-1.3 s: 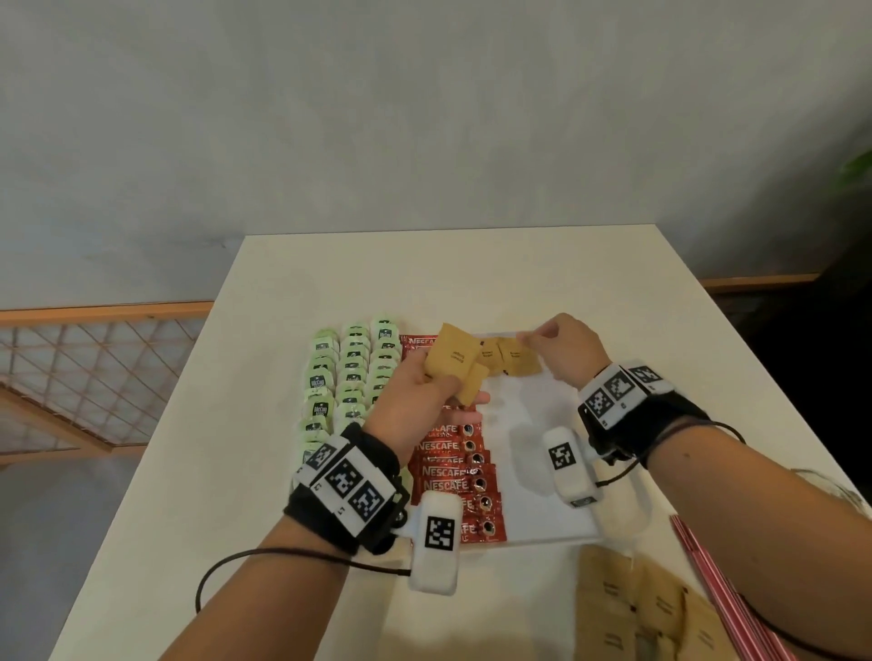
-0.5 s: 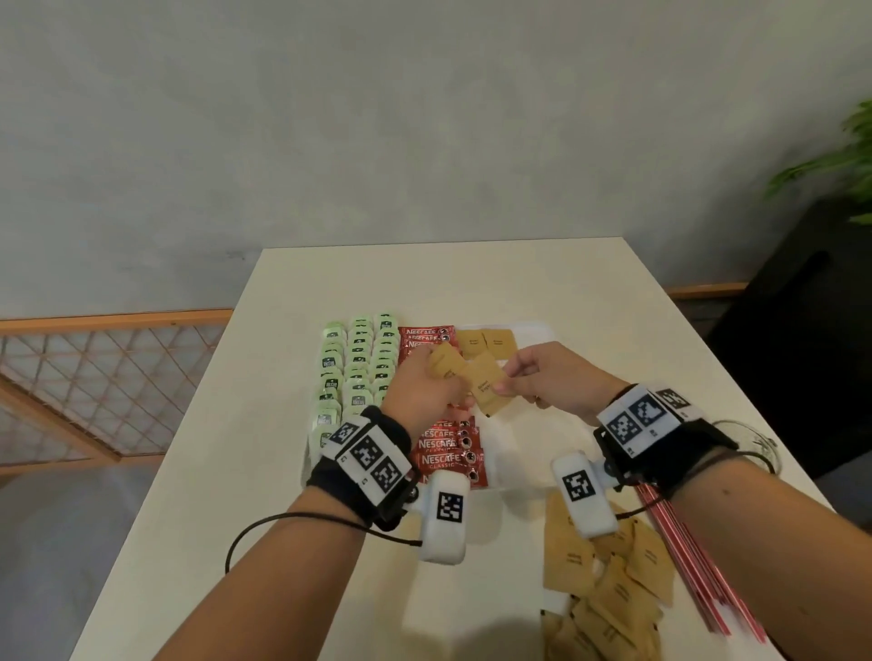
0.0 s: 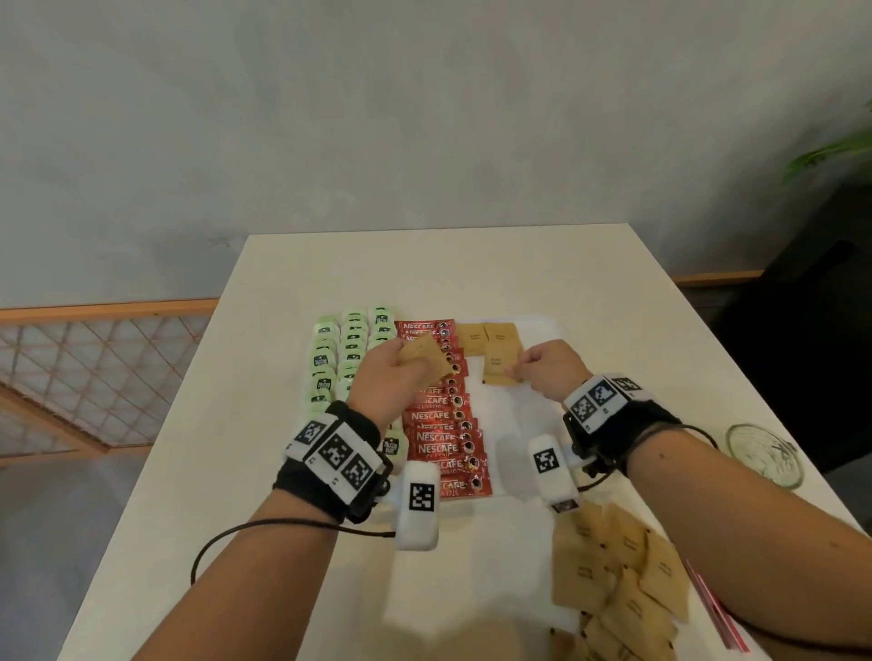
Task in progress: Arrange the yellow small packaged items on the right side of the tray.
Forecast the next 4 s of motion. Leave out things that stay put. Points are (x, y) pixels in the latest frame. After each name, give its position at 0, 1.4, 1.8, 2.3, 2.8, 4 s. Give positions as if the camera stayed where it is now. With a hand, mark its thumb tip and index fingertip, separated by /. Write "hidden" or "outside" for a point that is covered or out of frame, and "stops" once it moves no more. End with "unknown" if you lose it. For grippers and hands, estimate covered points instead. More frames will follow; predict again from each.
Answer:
yellow-brown sugar packet: (501, 364) (519, 322) (512, 351) stops
yellow-brown sugar packet: (426, 358) (479, 351) (485, 356) (481, 354) stops
left hand: (426, 363)/(426, 352) (460, 310)/(453, 296) (474, 355)/(480, 338) (531, 339)/(524, 318) (583, 545)/(575, 497) (526, 660)/(509, 608)
right hand: (505, 370)/(513, 375) (529, 319)/(529, 324) (519, 336)/(524, 337) (529, 322)/(534, 312) (599, 533)/(595, 517) outside/(569, 592)

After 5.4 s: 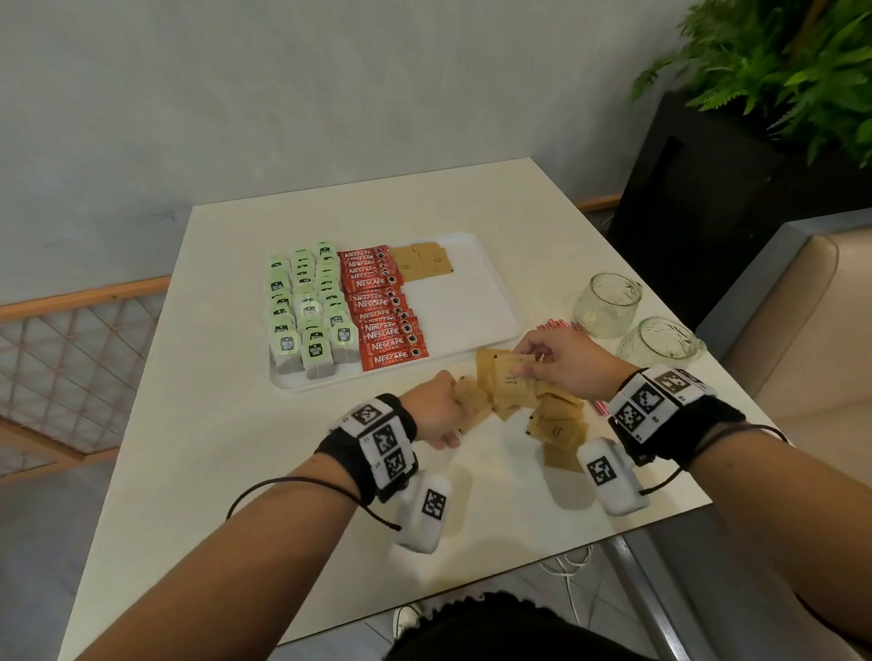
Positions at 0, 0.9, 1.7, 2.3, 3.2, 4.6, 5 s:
bunch of yellow-brown sugar packets: (470, 401) (440, 346) (371, 271) (370, 264) (385, 287) (371, 293) (400, 281)
yellow-brown sugar packet: (514, 377) (465, 327) (429, 277) (411, 270) (411, 270) (411, 270) hidden
left hand: (475, 408)/(462, 398) (442, 336)/(450, 332) (370, 266)/(368, 262) (368, 258)/(368, 256) (388, 280)/(383, 264) (384, 288)/(388, 279) (420, 287)/(420, 280)
right hand: (511, 372)/(512, 365) (470, 317)/(476, 321) (442, 284)/(445, 287) (424, 258)/(442, 281) (458, 276)/(464, 285) (456, 270)/(465, 273) (452, 266)/(457, 271)

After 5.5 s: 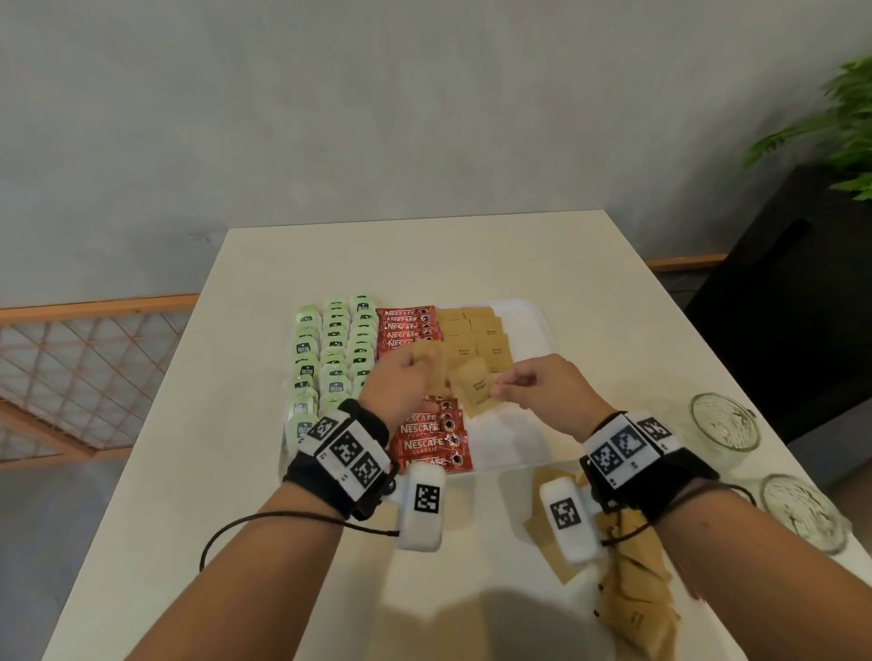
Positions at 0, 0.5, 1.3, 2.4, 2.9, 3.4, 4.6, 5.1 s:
bunch of yellow-brown sugar packets: (429, 365) (406, 350) (489, 344) (500, 371) (508, 379) stops
yellow-brown sugar packet: (476, 386) (469, 369) stops
bunch of yellow-brown sugar packets: hidden hidden hidden (562, 538) (562, 538) (566, 533) (594, 536) (561, 519)
left hand: (437, 354)/(446, 350) (395, 331)/(406, 339) (476, 332)/(464, 340) (486, 368)/(477, 344) (576, 522)/(549, 471) (578, 559)/(546, 508) (623, 567)/(616, 536) (553, 546)/(563, 531)
right hand: (490, 389)/(493, 392) (483, 373)/(487, 383) (486, 358)/(483, 359) (514, 343)/(516, 330) (643, 525)/(627, 481) (625, 559)/(632, 511) (619, 533)/(618, 499) (613, 577)/(619, 515)

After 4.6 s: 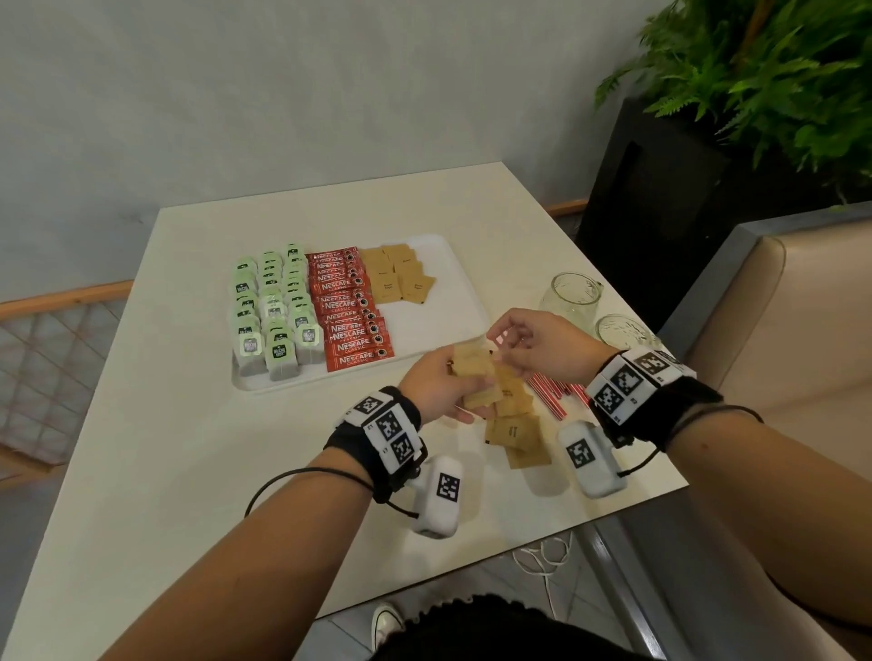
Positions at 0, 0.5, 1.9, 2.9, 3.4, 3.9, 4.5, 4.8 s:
bunch of yellow-brown sugar packets: (474, 365) (455, 365) (455, 366) (330, 292) (332, 272) (357, 279) (372, 282) (385, 268)
yellow-brown sugar packet: hidden (508, 427) (492, 408) (406, 298) (384, 291) (385, 290) hidden hidden
left hand: (495, 380)/(489, 362) (451, 385)/(460, 377) (464, 380)/(463, 380) (364, 301)/(361, 294) (338, 259)/(347, 262) (367, 276)/(375, 272) (380, 275)/(385, 284) (411, 276)/(402, 270)
right hand: (493, 362)/(492, 341) (502, 406)/(506, 367) (505, 420)/(515, 411) (416, 298)/(421, 290) (399, 294)/(406, 278) (416, 296)/(408, 272) (405, 282)/(412, 279) (423, 289)/(422, 286)

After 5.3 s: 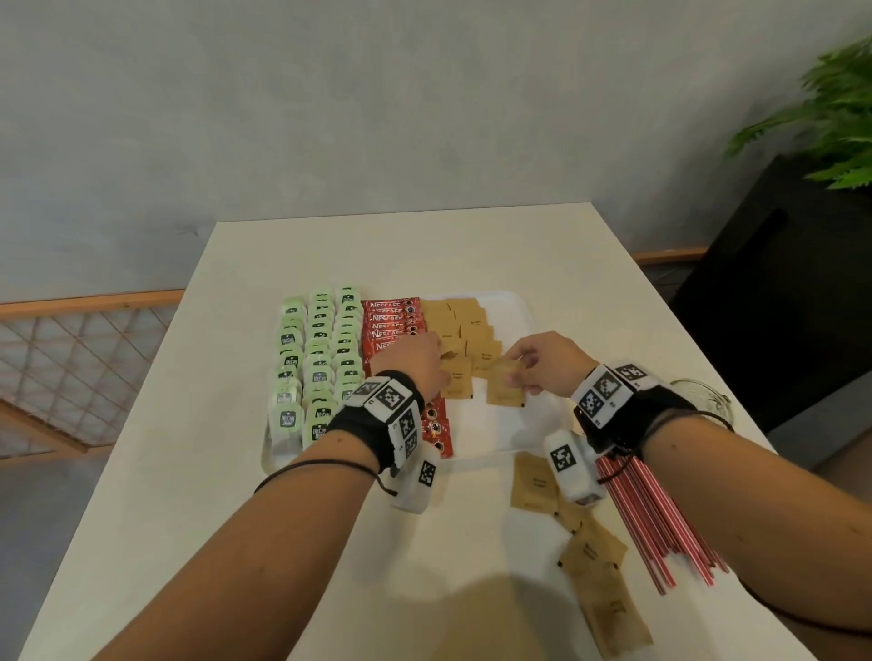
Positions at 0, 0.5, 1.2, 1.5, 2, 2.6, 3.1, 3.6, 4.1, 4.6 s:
bunch of yellow-brown sugar packets: (447, 352) (462, 362) (457, 374) (473, 397) (447, 386) (453, 385) (416, 366) (443, 371) (463, 367) (461, 387)
left hand: (448, 371)/(437, 361) (455, 375)/(445, 358) (465, 343)/(496, 365) (458, 373)/(483, 370) (472, 379)/(494, 370) (473, 388)/(474, 384) (420, 348)/(431, 361) (437, 365)/(440, 359) (450, 371)/(442, 368) (451, 379)/(452, 367)
right hand: (507, 382)/(507, 364) (490, 371)/(505, 353) (501, 355)/(500, 347) (500, 373)/(503, 385) (482, 419)/(504, 419) (500, 394)/(509, 389) (503, 387)/(508, 374) (490, 353)/(499, 349) (485, 351)/(484, 356) (471, 376)/(470, 366)

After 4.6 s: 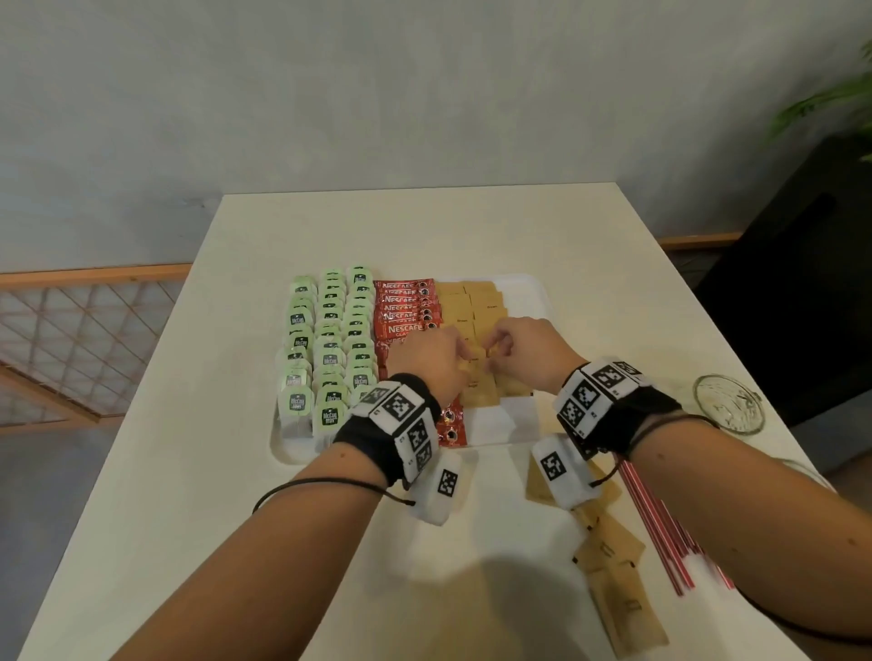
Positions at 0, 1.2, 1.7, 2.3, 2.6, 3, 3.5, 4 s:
bunch of yellow-brown sugar packets: (544, 481) (574, 488) (622, 512) (695, 552) (697, 545) (674, 533) (647, 494) (504, 430)
bunch of yellow-brown sugar packets: (628, 609) (628, 609) (628, 609) (636, 625) (609, 588) (612, 524) (629, 524) hidden
left hand: (467, 366)/(469, 354) (550, 495)/(552, 452) (606, 496)/(597, 500) (666, 657)/(621, 540) (634, 611)/(598, 529) (641, 502)/(628, 491) (667, 512)/(642, 482) (531, 437)/(518, 398)
right hand: (487, 363)/(486, 353) (589, 507)/(614, 506) (628, 534)/(619, 470) (700, 551)/(720, 553) (717, 543)/(721, 557) (704, 535)/(694, 542) (714, 484)/(700, 483) (568, 406)/(565, 412)

